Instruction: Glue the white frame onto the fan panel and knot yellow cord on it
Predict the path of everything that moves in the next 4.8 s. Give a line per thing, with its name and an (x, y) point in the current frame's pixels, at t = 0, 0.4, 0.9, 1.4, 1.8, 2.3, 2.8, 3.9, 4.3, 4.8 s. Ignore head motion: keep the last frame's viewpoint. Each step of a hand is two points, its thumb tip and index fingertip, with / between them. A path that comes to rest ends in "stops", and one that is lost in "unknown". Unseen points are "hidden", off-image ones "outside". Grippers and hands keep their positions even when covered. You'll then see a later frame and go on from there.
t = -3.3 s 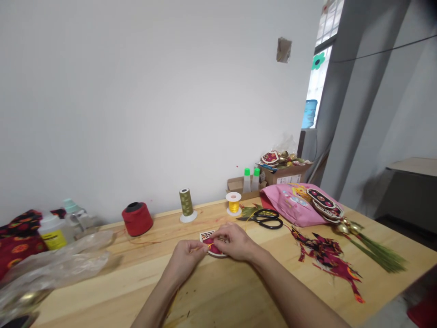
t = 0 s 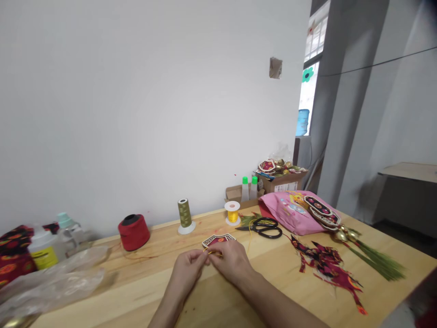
red fan panel with white frame: (218, 242) (213, 242) (213, 243) (215, 244) (211, 245) stops
left hand: (211, 249)/(209, 262) (211, 252)/(209, 253) (212, 254)/(207, 245) (213, 258)/(207, 252) (211, 261)/(212, 258) (214, 259)/(213, 261) (215, 257)/(215, 262) (217, 259)/(215, 273) (212, 257)/(217, 252) (211, 256)/(212, 258)
right hand: (212, 254)/(206, 254) (211, 254)/(208, 256) (211, 253)/(209, 259) (237, 253)/(253, 264) (216, 262)/(219, 254) (230, 247)/(227, 250) (222, 250)/(217, 242) (218, 251)/(215, 252) (218, 248)/(215, 248) (217, 248)/(214, 248)

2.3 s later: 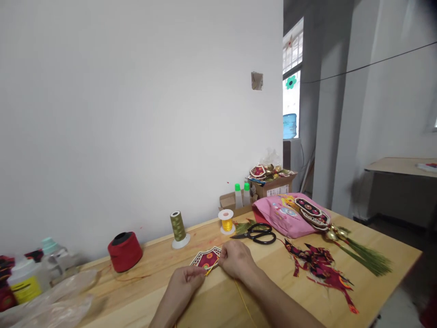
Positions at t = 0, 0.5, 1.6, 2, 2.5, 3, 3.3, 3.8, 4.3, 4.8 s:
left hand: (209, 273)/(209, 275) (209, 271)/(210, 275) (211, 272)/(210, 288) (207, 270)/(211, 265) (205, 269)/(207, 271) (207, 270)/(205, 279) (207, 272)/(205, 281) (208, 270)/(206, 279) stops
right hand: (224, 258)/(222, 261) (217, 262)/(211, 254) (212, 264)/(210, 266) (212, 261)/(210, 261) (212, 261)/(208, 261) (211, 263)/(208, 264) (212, 263)/(210, 264) (212, 262)/(209, 262) (212, 262)/(210, 261) (210, 263)/(207, 263)

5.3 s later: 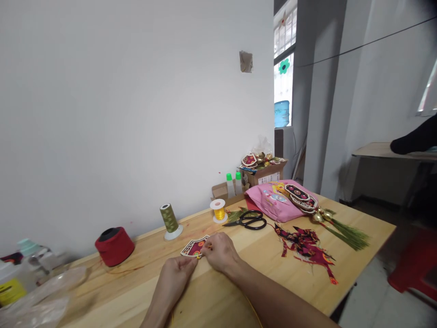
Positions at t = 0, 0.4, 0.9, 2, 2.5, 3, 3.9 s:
yellow cord: (199, 256) (198, 256) (197, 256) (191, 264) (192, 258) stops
left hand: (198, 258)/(199, 264) (197, 257)/(199, 253) (196, 257)/(198, 259) (194, 255)/(188, 276) (194, 255)/(194, 266) (193, 255)/(195, 258) (194, 254)/(191, 260)
right hand: (203, 248)/(203, 250) (202, 247)/(200, 248) (203, 249)/(201, 248) (194, 264)/(184, 262) (198, 258)/(195, 259) (197, 256)/(193, 261) (225, 221)/(230, 247)

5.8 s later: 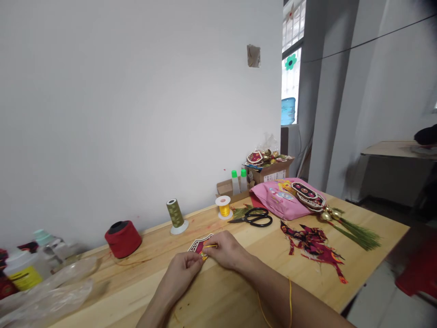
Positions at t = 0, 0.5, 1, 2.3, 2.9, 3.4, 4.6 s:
yellow cord: (204, 256) (204, 253) (204, 248) (201, 250) (201, 249) (204, 245) (202, 253)
left hand: (206, 257)/(204, 270) (206, 256)/(205, 265) (206, 254)/(204, 258) (202, 250)/(204, 255) (203, 252)/(204, 252) (208, 254)/(207, 258) (201, 252)/(201, 256)
right hand: (206, 250)/(203, 253) (207, 241)/(203, 244) (202, 248)/(197, 250) (202, 246)/(207, 253) (203, 243)/(203, 247) (198, 247)/(197, 248) (201, 244)/(204, 250)

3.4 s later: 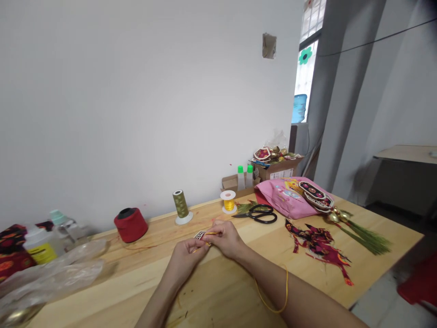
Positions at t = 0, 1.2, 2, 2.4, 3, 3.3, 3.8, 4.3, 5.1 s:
yellow cord: (208, 236) (206, 243) (207, 244) (209, 245) (209, 245) (209, 246) (208, 247) (207, 247) (206, 243)
left hand: (212, 245)/(211, 249) (206, 243)/(205, 247) (208, 246)/(210, 250) (210, 247)/(210, 257) (212, 247)/(211, 251) (211, 245)/(210, 251) (208, 250)/(207, 250) (207, 248)/(207, 258) (206, 244)/(209, 251)
right hand: (203, 238)/(202, 238) (206, 235)/(209, 241) (206, 236)/(208, 241) (204, 238)/(203, 239) (205, 238)/(206, 241) (205, 239)/(204, 240) (207, 239)/(207, 241) (207, 239)/(208, 241) (211, 235)/(213, 241)

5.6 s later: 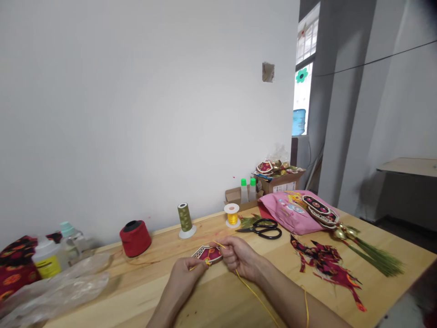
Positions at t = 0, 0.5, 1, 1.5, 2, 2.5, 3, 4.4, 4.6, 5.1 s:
left hand: (209, 261)/(209, 270) (210, 258)/(212, 269) (210, 259)/(213, 272) (208, 255)/(206, 269) (208, 260)/(204, 249) (210, 263)/(207, 254) (210, 264)/(208, 257) (210, 263)/(207, 276) stops
right hand: (219, 242)/(212, 246) (225, 242)/(218, 238) (208, 270)/(196, 264) (209, 260)/(209, 263) (209, 261)/(205, 266) (238, 223)/(237, 245) (209, 275)/(214, 265) (211, 275)/(210, 275) (216, 276)/(214, 278) (222, 268)/(222, 270)

